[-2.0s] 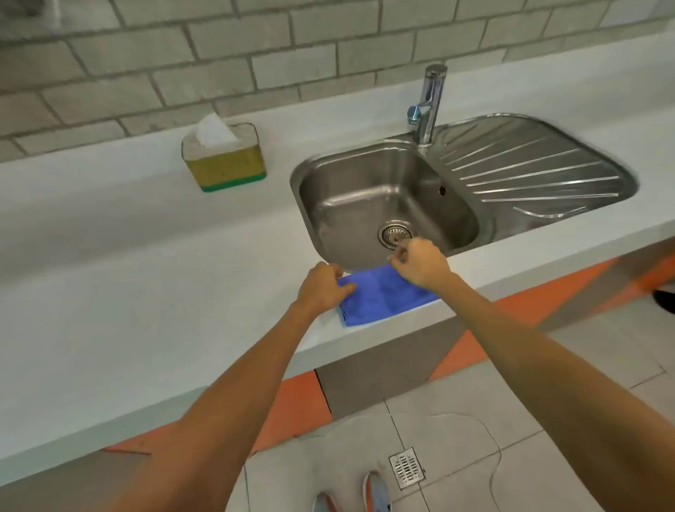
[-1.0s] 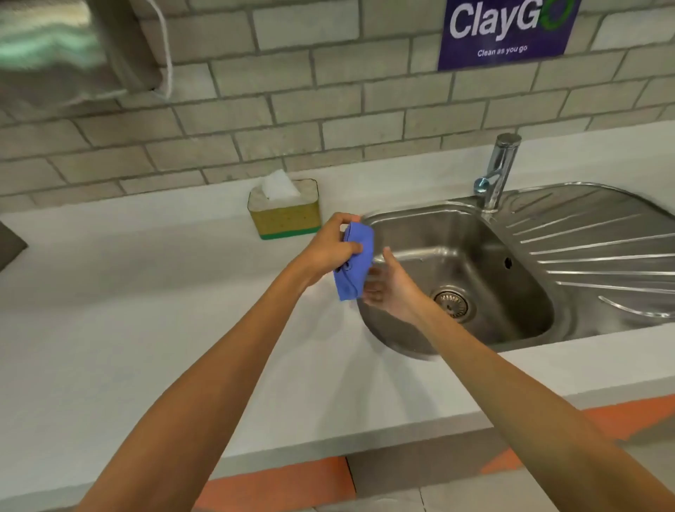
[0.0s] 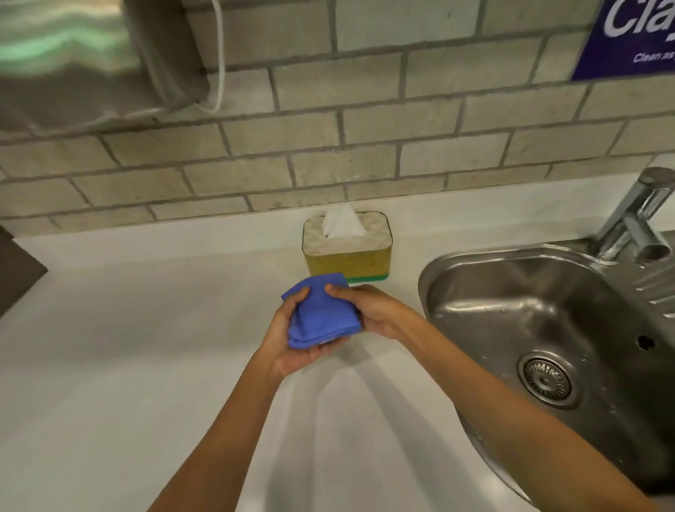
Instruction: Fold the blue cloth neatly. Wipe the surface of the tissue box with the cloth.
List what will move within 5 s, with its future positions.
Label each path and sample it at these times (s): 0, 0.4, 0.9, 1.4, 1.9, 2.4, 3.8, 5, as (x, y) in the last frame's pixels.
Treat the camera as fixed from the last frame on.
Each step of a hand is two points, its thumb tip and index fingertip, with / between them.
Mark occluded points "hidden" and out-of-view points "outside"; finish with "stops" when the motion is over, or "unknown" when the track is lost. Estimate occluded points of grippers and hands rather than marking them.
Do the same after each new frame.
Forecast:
blue cloth: (322, 312) (275, 282) (296, 256) (285, 289) (277, 323) (281, 330) (302, 318) (343, 310)
yellow and green tissue box: (348, 247) (348, 247) (348, 248) (348, 288) (349, 324) (351, 322) (357, 320) (350, 314)
left hand: (304, 292)/(332, 297) (265, 273)/(278, 274) (300, 244)/(303, 249) (291, 273)/(298, 287) (285, 288)/(285, 317) (246, 302)/(291, 294) (323, 330)/(321, 299) (373, 329)/(373, 297)
right hand: (325, 287)/(320, 294) (401, 241)/(405, 249) (382, 245)/(378, 243) (389, 274)/(392, 277) (392, 291)/(395, 294) (388, 283)/(373, 296) (383, 284)/(374, 296) (379, 278)/(373, 294)

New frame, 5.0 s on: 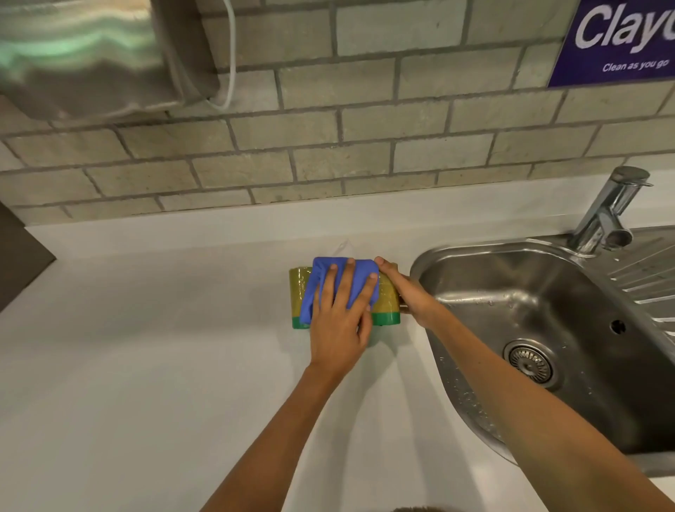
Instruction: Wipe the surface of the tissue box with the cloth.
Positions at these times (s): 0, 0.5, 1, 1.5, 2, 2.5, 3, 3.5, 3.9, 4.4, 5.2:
blue cloth: (340, 287) (348, 296) (343, 299) (316, 296) (316, 289) (340, 289) (299, 298) (298, 310) (308, 307) (303, 296) (298, 307)
yellow and green tissue box: (346, 296) (343, 292) (343, 290) (341, 287) (339, 285) (339, 282) (328, 281) (334, 284) (345, 282) (354, 280) (357, 301)
left hand: (367, 304)/(367, 276) (376, 312)/(377, 285) (364, 320)/(369, 292) (339, 307)/(338, 280) (338, 299)/(331, 270) (360, 306)/(353, 274) (329, 284)/(289, 281) (326, 295)/(285, 299) (326, 291)/(296, 286) (312, 278)/(300, 271) (301, 267)/(304, 286)
right hand: (373, 260)/(367, 278) (371, 258)/(366, 279) (369, 258)/(366, 282) (370, 257)/(373, 279) (367, 253)/(375, 272) (364, 257)/(377, 270) (347, 286)/(374, 273) (338, 328)/(360, 301) (388, 306)/(384, 299) (403, 266)/(403, 258) (396, 266)/(402, 275)

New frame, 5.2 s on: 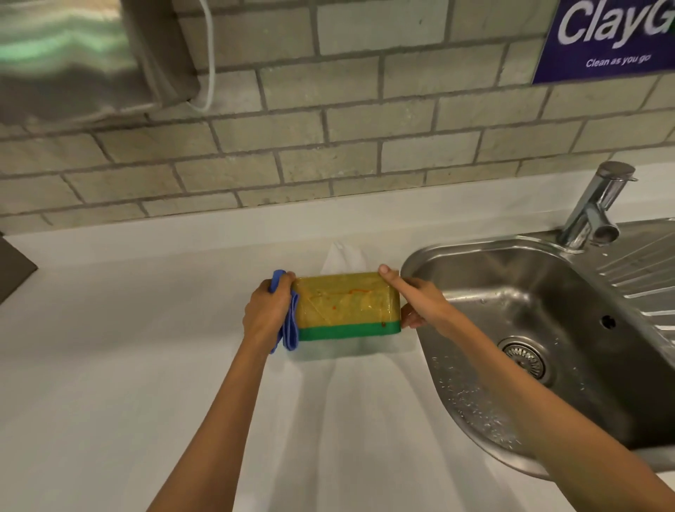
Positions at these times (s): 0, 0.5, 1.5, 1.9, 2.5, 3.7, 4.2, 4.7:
blue cloth: (286, 312) (297, 278) (317, 271) (315, 274) (335, 290) (343, 291) (343, 306) (351, 301)
yellow and green tissue box: (346, 304) (348, 293) (349, 289) (346, 290) (342, 288) (343, 286) stops
left hand: (288, 272)/(291, 290) (291, 269)/(297, 258) (339, 276)/(329, 252) (335, 280)/(327, 257) (355, 304)/(351, 277) (362, 304)/(360, 277) (354, 325)/(365, 291) (372, 322)/(379, 289)
right hand: (384, 267)/(392, 276) (377, 259)/(359, 278) (373, 257)/(361, 274) (372, 256)/(362, 280) (376, 258)/(362, 279) (380, 258)/(370, 280) stops

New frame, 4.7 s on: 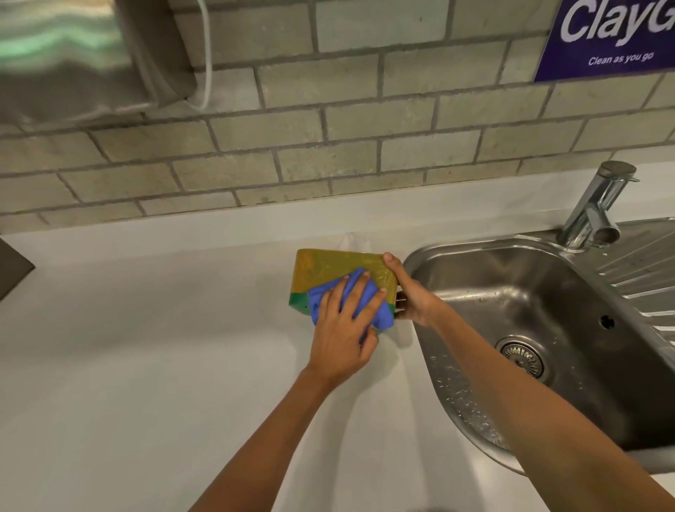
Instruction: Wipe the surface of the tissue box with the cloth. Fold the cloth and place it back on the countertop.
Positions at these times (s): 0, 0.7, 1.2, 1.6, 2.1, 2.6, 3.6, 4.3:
blue cloth: (350, 302) (336, 286) (302, 309) (299, 308) (332, 348) (378, 345) (460, 331) (529, 471)
yellow and green tissue box: (343, 283) (340, 277) (329, 280) (325, 283) stops
left hand: (371, 323)/(378, 290) (351, 282)/(326, 259) (315, 286)/(297, 298) (308, 293)/(286, 300) (315, 321)/(328, 337) (365, 326)/(372, 340) (472, 339)/(484, 323) (509, 511)/(500, 495)
right hand: (381, 254)/(368, 283) (356, 264)/(370, 267) (352, 286)/(366, 277) (346, 307)/(356, 297) (333, 356)/(343, 326) (400, 375)/(393, 353) (528, 367)/(505, 366) (628, 495)/(647, 505)

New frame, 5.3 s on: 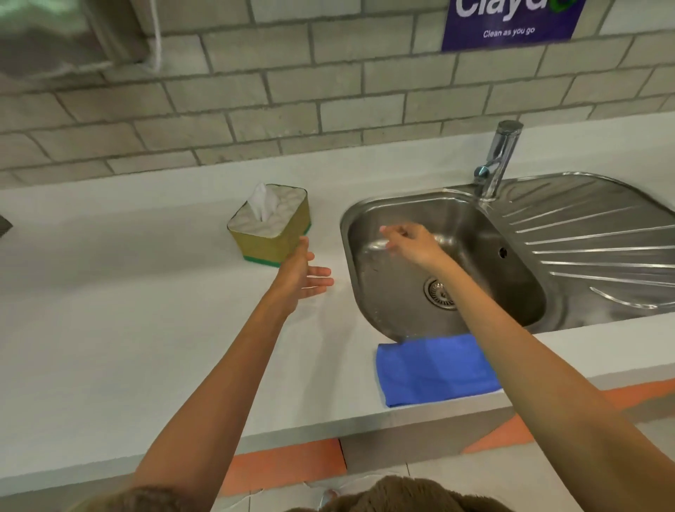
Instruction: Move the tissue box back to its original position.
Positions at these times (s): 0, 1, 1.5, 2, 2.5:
yellow and green tissue box: (271, 224) (273, 216) (279, 194) (280, 185) (280, 185)
left hand: (305, 236)/(316, 255) (253, 223)/(250, 224) (245, 189)/(248, 194) (244, 178)/(253, 182) (242, 171)/(246, 181)
right hand: (380, 227)/(381, 236) (303, 195)/(317, 194) (305, 190)/(316, 190) (305, 183)/(318, 183) (302, 182)/(318, 183)

